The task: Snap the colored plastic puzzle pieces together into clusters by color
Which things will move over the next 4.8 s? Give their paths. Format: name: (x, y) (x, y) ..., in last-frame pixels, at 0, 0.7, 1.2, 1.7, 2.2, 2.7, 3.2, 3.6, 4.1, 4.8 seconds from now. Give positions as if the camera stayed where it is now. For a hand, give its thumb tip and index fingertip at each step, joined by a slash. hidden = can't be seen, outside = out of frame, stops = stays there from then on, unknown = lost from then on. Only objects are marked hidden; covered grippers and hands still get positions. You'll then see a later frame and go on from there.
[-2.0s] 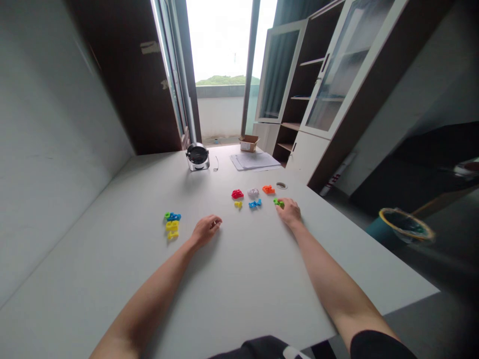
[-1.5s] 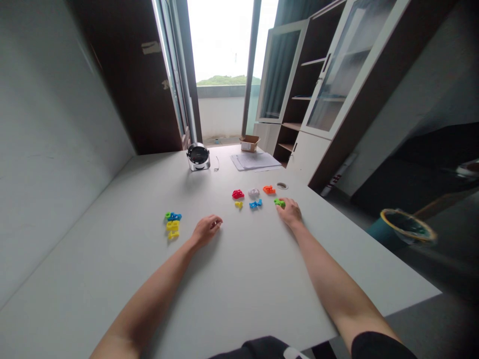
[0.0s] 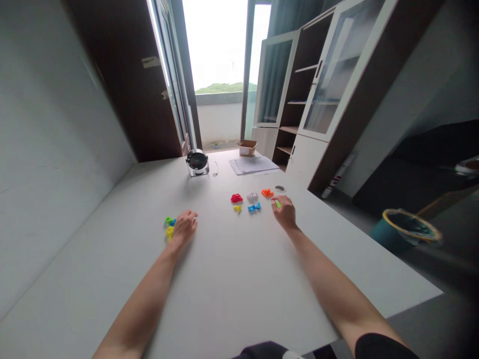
blue plastic puzzle piece: hidden (216, 226) (222, 231) (226, 230) (225, 231) (226, 228) (227, 228) (227, 229) (227, 230) (229, 236)
left hand: (195, 221)/(198, 217) (211, 229)/(216, 222) (220, 235)/(223, 231) (220, 232)/(224, 229) (220, 230)/(224, 230) (224, 231)/(226, 227) (223, 230)/(225, 230) (224, 230)/(223, 235) (224, 229)/(222, 237) (225, 234)/(226, 233)
right hand: (275, 202)/(272, 200) (233, 233)/(229, 234) (231, 234)/(225, 227) (230, 235)/(226, 228) (229, 235)/(228, 230) (230, 232)/(231, 230) (231, 231)/(229, 230) (231, 232)/(228, 229) (232, 233)/(228, 228) (232, 232)/(231, 233)

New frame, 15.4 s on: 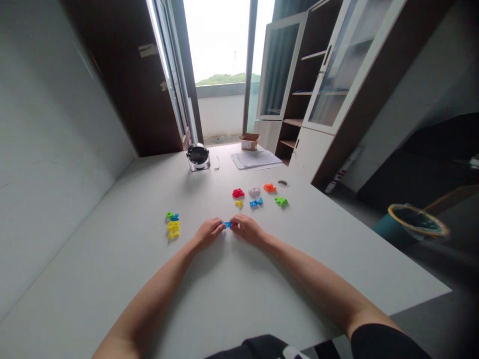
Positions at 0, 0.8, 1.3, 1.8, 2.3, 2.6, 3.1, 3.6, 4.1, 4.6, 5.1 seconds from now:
blue plastic puzzle piece: (228, 224) (228, 225) (228, 226) (227, 226) (227, 225) (228, 226) (228, 226) (228, 227) (229, 221) (259, 202) (259, 202)
left hand: (225, 225)/(222, 232) (226, 226)/(225, 229) (226, 228)/(224, 229) (226, 230)/(228, 224) (225, 228)/(227, 224) (225, 227)/(227, 225) (226, 228)/(227, 225) (225, 226)/(228, 226) (224, 227)/(228, 221) (224, 228)/(229, 225) (224, 228)/(229, 227)
right hand: (233, 227)/(232, 228) (232, 228)/(230, 226) (232, 229)/(229, 226) (232, 229)/(231, 227) (231, 228)/(231, 227) (234, 229)/(228, 225) (232, 230)/(227, 226) (232, 229)/(229, 229) (234, 226)/(231, 225) (259, 207)/(261, 207) (257, 206)/(259, 206)

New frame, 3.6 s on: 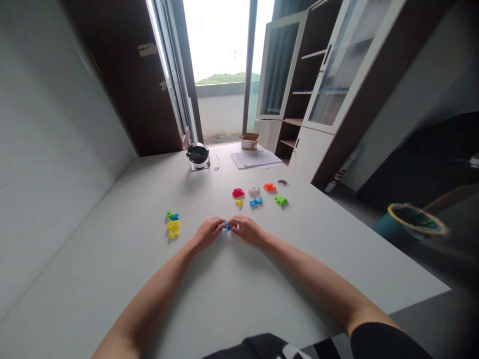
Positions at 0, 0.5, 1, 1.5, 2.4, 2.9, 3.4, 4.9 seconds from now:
blue plastic puzzle piece: (228, 226) (229, 221) (258, 201) (259, 202) (260, 198) stops
right hand: (232, 229)/(229, 229) (234, 225)/(231, 225) (259, 207)/(261, 206) (257, 206)/(259, 205) (253, 210)/(249, 209) (251, 207)/(250, 207) (248, 210)/(248, 209) (257, 204)/(251, 205)

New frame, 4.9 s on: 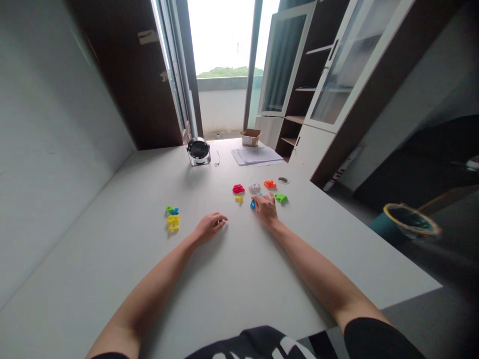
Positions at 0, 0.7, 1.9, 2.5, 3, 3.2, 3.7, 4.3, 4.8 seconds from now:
right hand: (257, 201)/(251, 201) (249, 203)/(247, 202) (255, 206)/(253, 201) (255, 210)/(253, 205) (256, 210)/(253, 203) stops

